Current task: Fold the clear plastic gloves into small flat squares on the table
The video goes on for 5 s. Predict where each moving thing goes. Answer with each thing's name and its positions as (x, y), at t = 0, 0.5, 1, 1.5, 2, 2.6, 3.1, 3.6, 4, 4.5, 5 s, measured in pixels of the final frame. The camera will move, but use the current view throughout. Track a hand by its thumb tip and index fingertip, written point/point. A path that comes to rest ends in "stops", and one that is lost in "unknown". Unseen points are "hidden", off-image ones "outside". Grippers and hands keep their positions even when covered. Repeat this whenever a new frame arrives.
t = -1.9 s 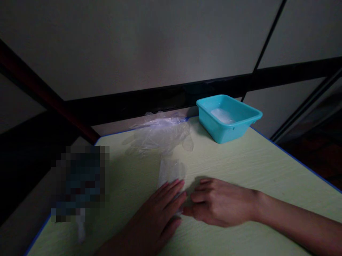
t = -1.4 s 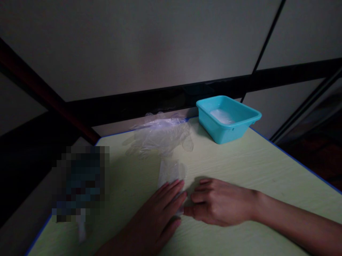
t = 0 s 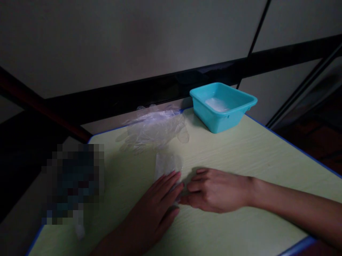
clear plastic glove: (168, 175) (168, 176) (168, 177) (176, 177) (178, 172) stops
left hand: (173, 206)/(184, 188) (169, 204)/(180, 178) (169, 204)/(177, 178) (167, 205)/(181, 184) (173, 212)/(189, 194) (172, 212)/(185, 187) (173, 212)/(187, 189) (172, 211)/(189, 194) (172, 211)/(188, 194) (172, 211)/(189, 195) (172, 212)/(188, 198)
right hand: (190, 206)/(181, 203) (190, 207)/(181, 203) (188, 222)/(179, 206) (199, 200)/(198, 197) (203, 190)/(204, 190) (196, 192)/(188, 189) (197, 208)/(187, 205) (202, 193)/(200, 192) (203, 186)/(210, 187) (205, 188)/(202, 190) (206, 188)/(206, 192)

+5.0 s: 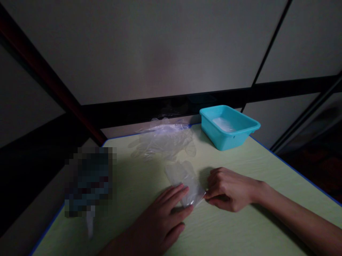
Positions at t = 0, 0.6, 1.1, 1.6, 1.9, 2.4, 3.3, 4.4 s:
left hand: (177, 222)/(194, 210) (179, 223)/(195, 208) (178, 223)/(195, 207) (178, 224)/(196, 208) (178, 225)/(196, 209) (178, 225)/(197, 212) (174, 205)/(176, 180) (175, 212)/(186, 195)
right hand: (211, 202)/(211, 206) (211, 200)/(211, 204) (209, 194)/(202, 192) (206, 200)/(210, 201) (205, 200)/(212, 202) (205, 199)/(213, 201) (204, 198)/(211, 201) (203, 203)/(207, 205)

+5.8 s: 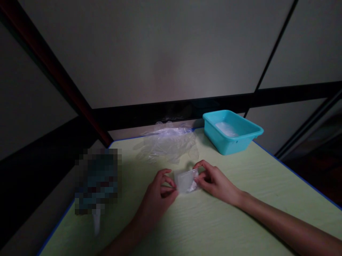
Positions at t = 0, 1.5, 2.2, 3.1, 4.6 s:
clear plastic glove: (185, 181) (184, 182) (184, 183) (185, 182) (195, 173)
left hand: (177, 191)/(172, 174) (181, 201)/(185, 176) (185, 203)/(185, 179) (174, 196)/(179, 178) (181, 186)/(184, 186)
right hand: (195, 180)/(194, 173) (187, 212)/(183, 174) unknown

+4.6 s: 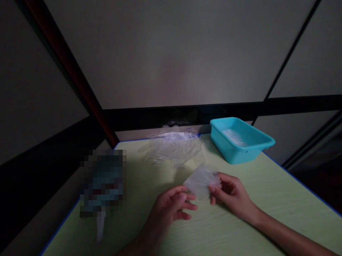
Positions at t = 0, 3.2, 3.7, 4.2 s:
clear plastic glove: (203, 182) (236, 142) (234, 137) (234, 137)
right hand: (209, 188)/(211, 195) (220, 136)/(219, 134) (224, 125)/(223, 123) (189, 157)/(188, 154)

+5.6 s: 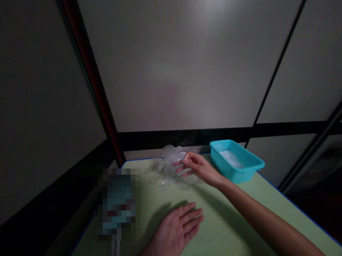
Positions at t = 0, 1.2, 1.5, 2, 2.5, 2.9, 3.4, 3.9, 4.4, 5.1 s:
clear plastic glove: (181, 166) (203, 225) (205, 224) (201, 225) (204, 230) (206, 234) (208, 237) (211, 237) (205, 237) (206, 236)
right hand: (181, 159)/(184, 164) (221, 207)/(214, 185) (227, 190)/(220, 178) (213, 239)/(198, 209) (210, 231)/(197, 212) (207, 250)/(192, 216) (209, 240)/(198, 202) (213, 218)/(206, 188) (206, 232)/(198, 197) (205, 227)/(201, 196)

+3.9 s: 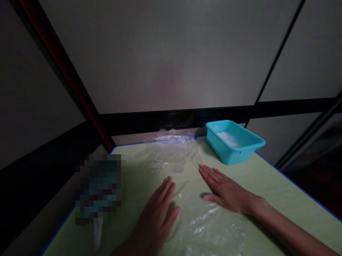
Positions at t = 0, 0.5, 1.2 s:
clear plastic glove: (202, 217) (195, 218) (196, 216)
left hand: (175, 207)/(177, 185) (169, 196)/(172, 183) (186, 250)/(190, 197)
right hand: (205, 199)/(199, 170) (196, 213)/(189, 179) (196, 208)/(193, 178)

